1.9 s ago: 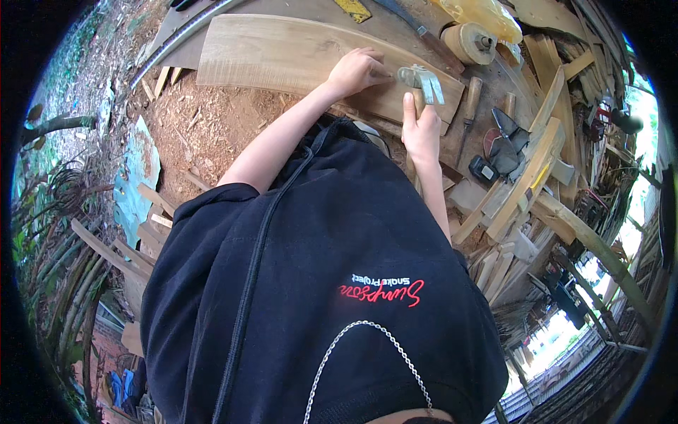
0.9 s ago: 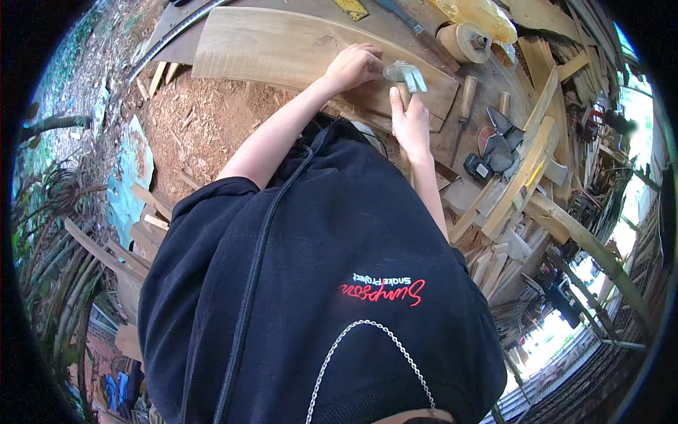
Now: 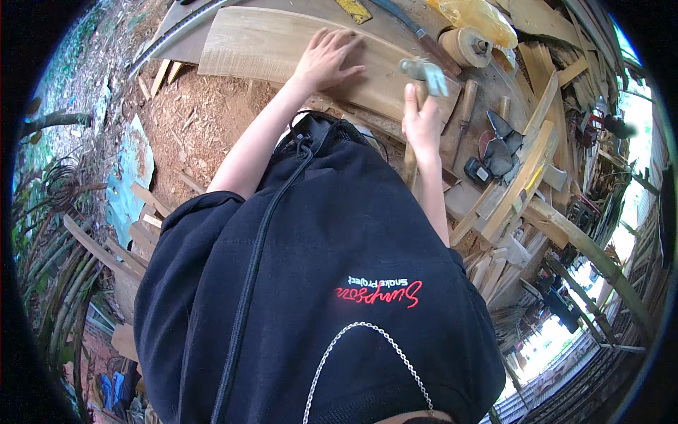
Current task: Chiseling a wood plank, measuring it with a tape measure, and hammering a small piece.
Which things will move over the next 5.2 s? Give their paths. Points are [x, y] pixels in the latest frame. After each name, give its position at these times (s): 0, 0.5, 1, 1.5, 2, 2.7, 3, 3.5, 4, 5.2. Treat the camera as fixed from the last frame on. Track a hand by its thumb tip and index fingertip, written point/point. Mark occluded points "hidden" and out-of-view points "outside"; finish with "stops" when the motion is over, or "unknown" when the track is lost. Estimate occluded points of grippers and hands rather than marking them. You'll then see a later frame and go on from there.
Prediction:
claw hammer with wooden handle: [422, 92] [417, 101] [413, 102] [426, 102] [420, 106] [411, 98] [424, 105] [413, 100] [427, 111] [414, 114]
right hand: [405, 89]/[409, 104] [403, 96]/[407, 98] [404, 99]/[408, 101] [411, 96]/[411, 101] [399, 98]/[398, 102] [411, 93]/[411, 93] [413, 94]/[411, 96] [404, 91]/[404, 97] [416, 99]/[413, 101] [406, 109]/[402, 118]

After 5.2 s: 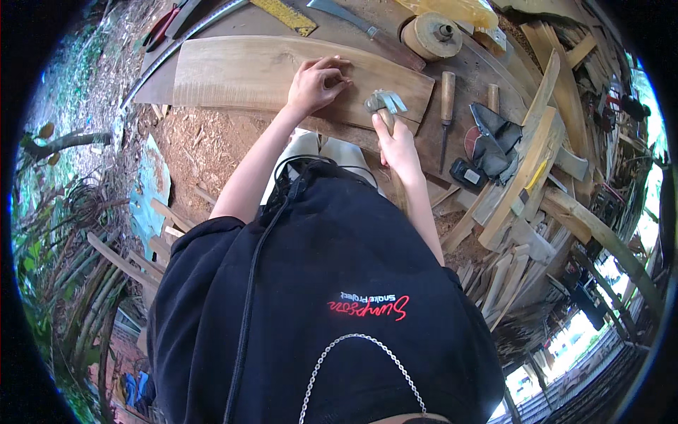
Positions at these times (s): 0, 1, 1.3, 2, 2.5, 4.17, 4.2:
claw hammer with wooden handle: [387, 120] [390, 112] [382, 114] [376, 122] [383, 117] [376, 114] [369, 110]
left hand: [349, 82]/[341, 80] [297, 65]/[300, 41] [299, 65]/[302, 42] stops
right hand: [375, 117]/[377, 125] [387, 106]/[378, 114] [379, 104]/[369, 110] [379, 110]/[373, 113] [369, 106]/[369, 110] [365, 102]/[369, 108] [364, 103]/[368, 109]

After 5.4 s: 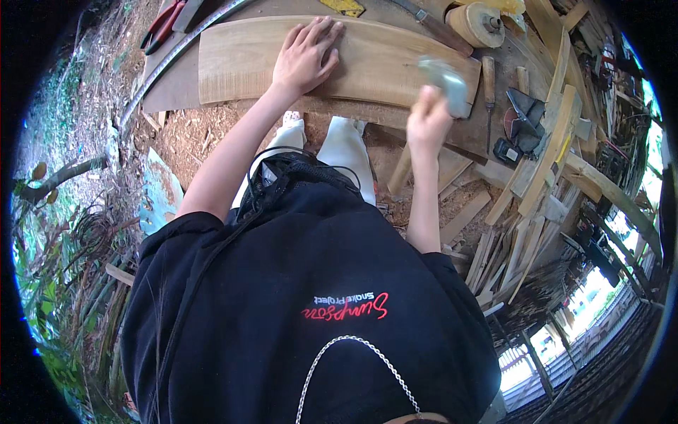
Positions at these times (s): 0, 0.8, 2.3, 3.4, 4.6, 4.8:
claw hammer with wooden handle: [434, 100] [443, 86] [421, 94] [440, 84] [417, 88] [459, 91]
right hand: [427, 89]/[427, 94] [428, 80]/[431, 87] [412, 87]/[415, 90] [429, 75]/[428, 86] [411, 75]/[412, 89] [433, 72]/[427, 88]

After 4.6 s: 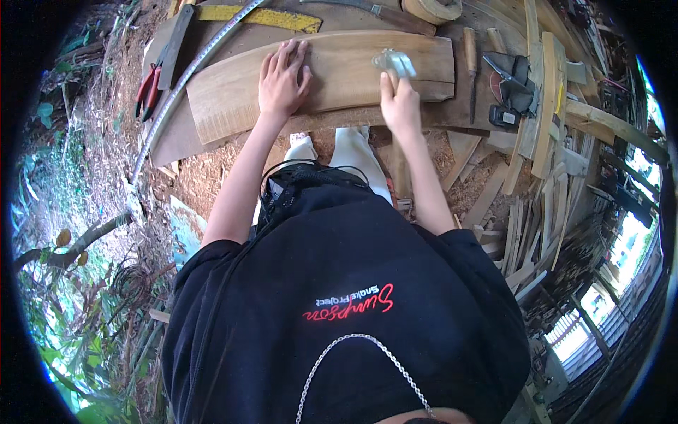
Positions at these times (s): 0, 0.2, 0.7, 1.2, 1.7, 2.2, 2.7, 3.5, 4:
claw hammer with wooden handle: [395, 81] [433, 71] [395, 82] [414, 68] [396, 80] [393, 71] [426, 64] [429, 58] [489, 58]
right hand: [385, 70]/[392, 82] [403, 61]/[404, 78] [389, 73]/[395, 84] [396, 62]/[402, 74] [388, 69]/[395, 82] [383, 68]/[392, 77] [402, 60]/[406, 77] [412, 52]/[419, 52] [480, 37]/[466, 53]

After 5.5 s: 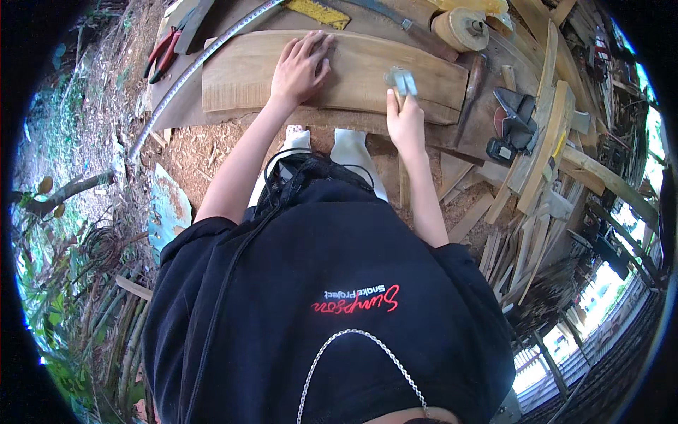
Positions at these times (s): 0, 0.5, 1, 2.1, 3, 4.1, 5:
claw hammer with wooden handle: [400, 98] [412, 94] [432, 89] [452, 128] [460, 130] [472, 157] [488, 131]
right hand: [390, 91]/[396, 97] [402, 87]/[405, 98] [421, 76]/[420, 87] [448, 122]/[440, 137] [457, 124]/[448, 137] [468, 150]/[467, 155] [481, 126]/[483, 122]

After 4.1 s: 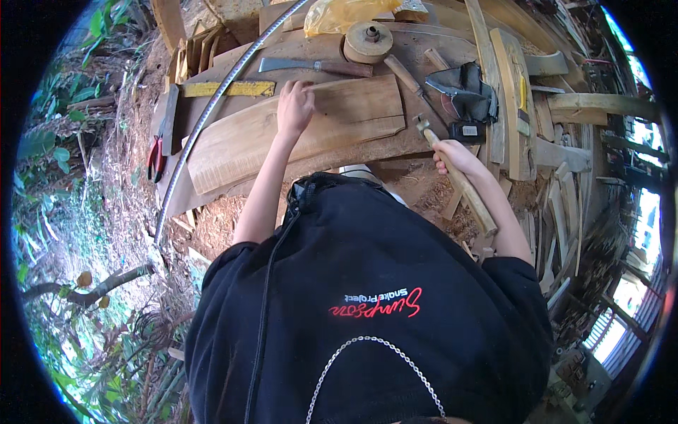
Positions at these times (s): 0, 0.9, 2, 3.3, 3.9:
claw hammer with wooden handle: [440, 151] [442, 119] [406, 103] [423, 107] [419, 105]
left hand: [309, 90]/[309, 85] [231, 137]/[234, 130] unknown
right hand: [432, 146]/[434, 151] [433, 117]/[434, 113] [387, 94]/[399, 106] [406, 112]/[414, 123] [403, 110]/[412, 123]

